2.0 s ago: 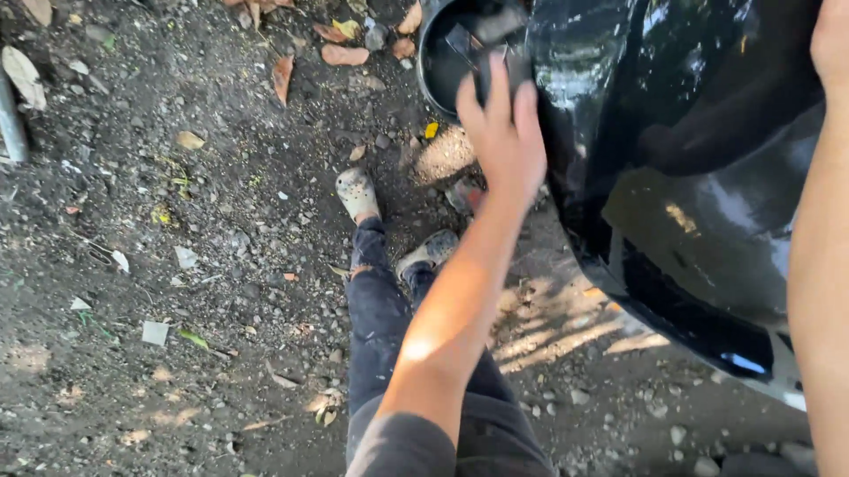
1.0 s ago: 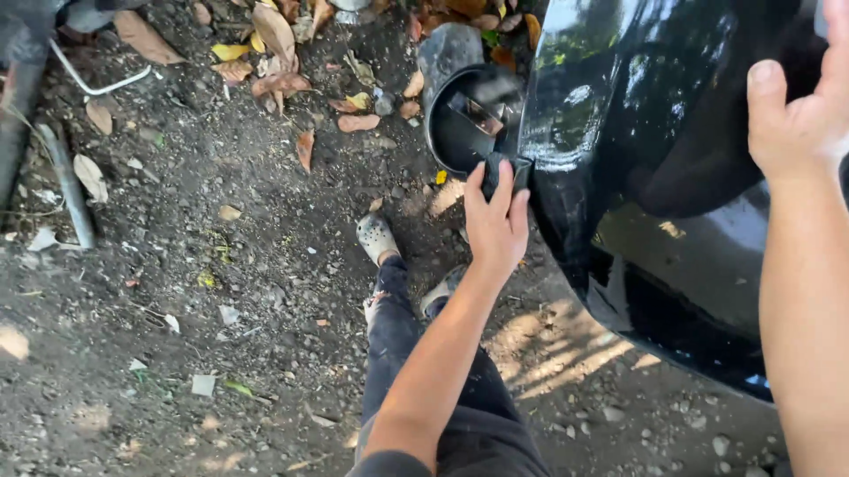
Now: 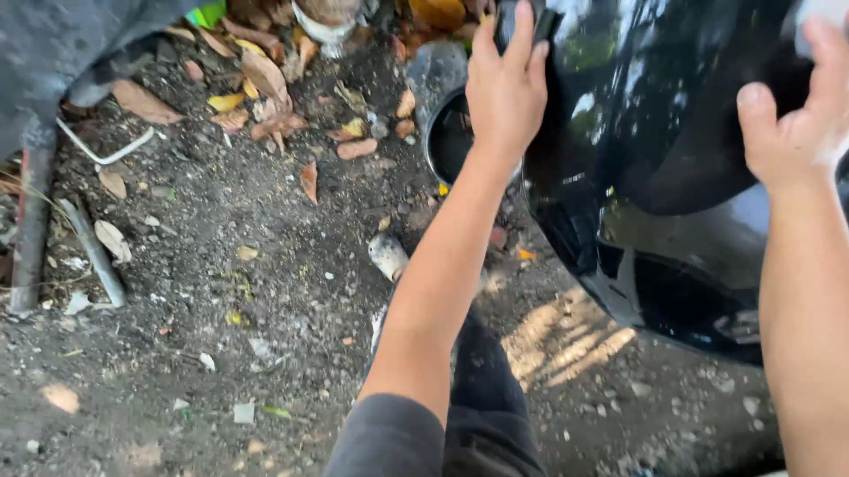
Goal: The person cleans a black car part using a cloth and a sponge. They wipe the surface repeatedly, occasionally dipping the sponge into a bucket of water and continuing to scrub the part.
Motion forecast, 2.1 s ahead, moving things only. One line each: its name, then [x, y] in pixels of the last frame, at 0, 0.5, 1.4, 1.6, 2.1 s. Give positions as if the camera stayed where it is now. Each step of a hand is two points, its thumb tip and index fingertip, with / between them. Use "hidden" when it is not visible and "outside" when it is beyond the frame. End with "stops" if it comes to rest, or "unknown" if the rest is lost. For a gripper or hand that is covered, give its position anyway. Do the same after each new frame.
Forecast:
dark rectangular sponge: [528, 25] [509, 23] outside outside outside
light gray cloth: [817, 23] outside outside outside outside
left hand: [541, 62]/[524, 21] [541, 51]/outside [580, 22]/outside outside outside
right hand: [757, 104]/[811, 48] [732, 96]/[796, 43] outside outside outside

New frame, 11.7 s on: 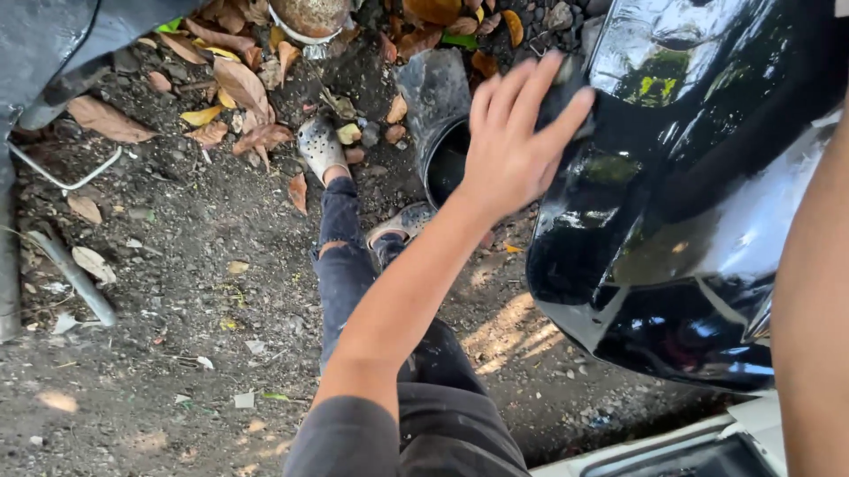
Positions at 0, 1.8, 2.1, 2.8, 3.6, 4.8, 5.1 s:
dark rectangular sponge: [566, 95] [515, 123] [519, 54] [581, 84] outside outside outside
left hand: [553, 145]/[582, 106] [506, 130]/[575, 130] [507, 87]/[533, 25] [590, 106]/[603, 41] outside outside outside

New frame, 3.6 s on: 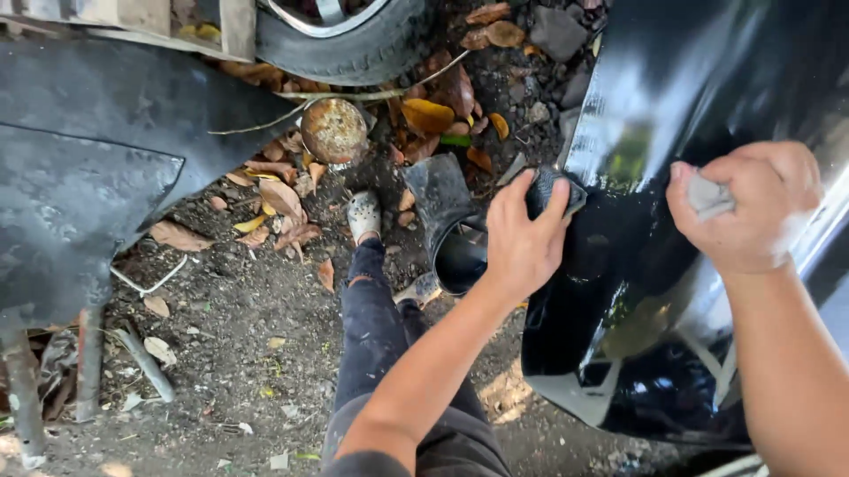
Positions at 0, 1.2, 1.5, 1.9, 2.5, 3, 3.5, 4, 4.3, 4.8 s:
dark rectangular sponge: [554, 193] [569, 31] [580, 109] [577, 99] outside outside [683, 15] [698, 69] outside outside
light gray cloth: [710, 195] outside outside outside outside outside outside outside outside outside
left hand: [562, 207]/[567, 168] [573, 82]/[588, 29] [576, 122]/[597, 70] [581, 98]/[598, 47] [611, 3]/outside [625, 33]/outside [667, 64]/[706, 8] [690, 70]/outside outside outside
right hand: [677, 167]/[711, 174] outside outside outside outside outside outside outside outside outside

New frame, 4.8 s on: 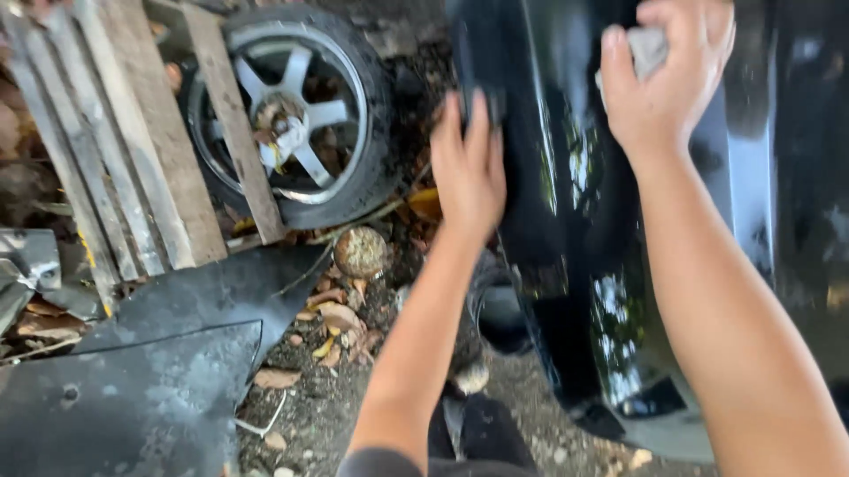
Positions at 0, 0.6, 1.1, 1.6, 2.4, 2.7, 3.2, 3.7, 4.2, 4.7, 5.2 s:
dark rectangular sponge: [479, 110] [514, 219] [503, 191] [505, 360] [507, 363] [519, 342] [485, 355] [489, 372] [500, 413] outside hidden
light gray cloth: [641, 53] [640, 55] [635, 155] [671, 431] [531, 390] [532, 356] [507, 319] [516, 310] [518, 348] outside outside
left hand: [493, 135]/[476, 97] [524, 235]/[524, 207] [514, 216]/[509, 182] [518, 374]/[489, 346] [503, 362]/[500, 355] [509, 352]/[507, 343] [485, 360]/[483, 354] [492, 375]/[487, 369] [508, 420]/[502, 414] outside [717, 455]/[702, 442]
right hand: [623, 47]/[652, 19] [613, 48]/[644, 27] [618, 149]/[649, 132] [651, 438]/[676, 425] [551, 376]/[535, 376] [551, 349]/[544, 346] [508, 329]/[524, 313] [507, 320]/[511, 309] [521, 352]/[518, 340] outside/[593, 472] outside

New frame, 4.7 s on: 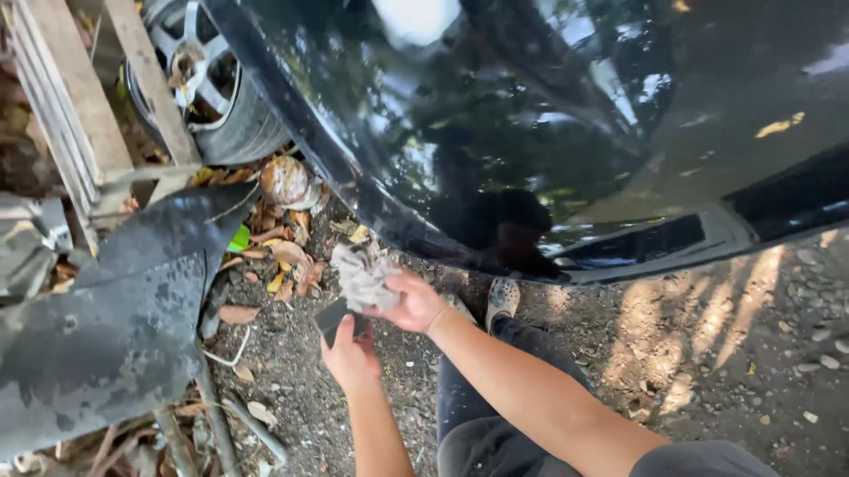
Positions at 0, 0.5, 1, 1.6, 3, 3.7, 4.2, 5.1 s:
dark rectangular sponge: [337, 321] hidden hidden hidden outside hidden hidden hidden
light gray cloth: [365, 277] [420, 159] outside outside outside outside outside outside
left hand: [349, 316]/[337, 309] [422, 180]/[384, 157] outside outside outside outside outside outside
right hand: [390, 279]/[363, 262] [416, 160]/[396, 106] outside outside outside outside outside outside

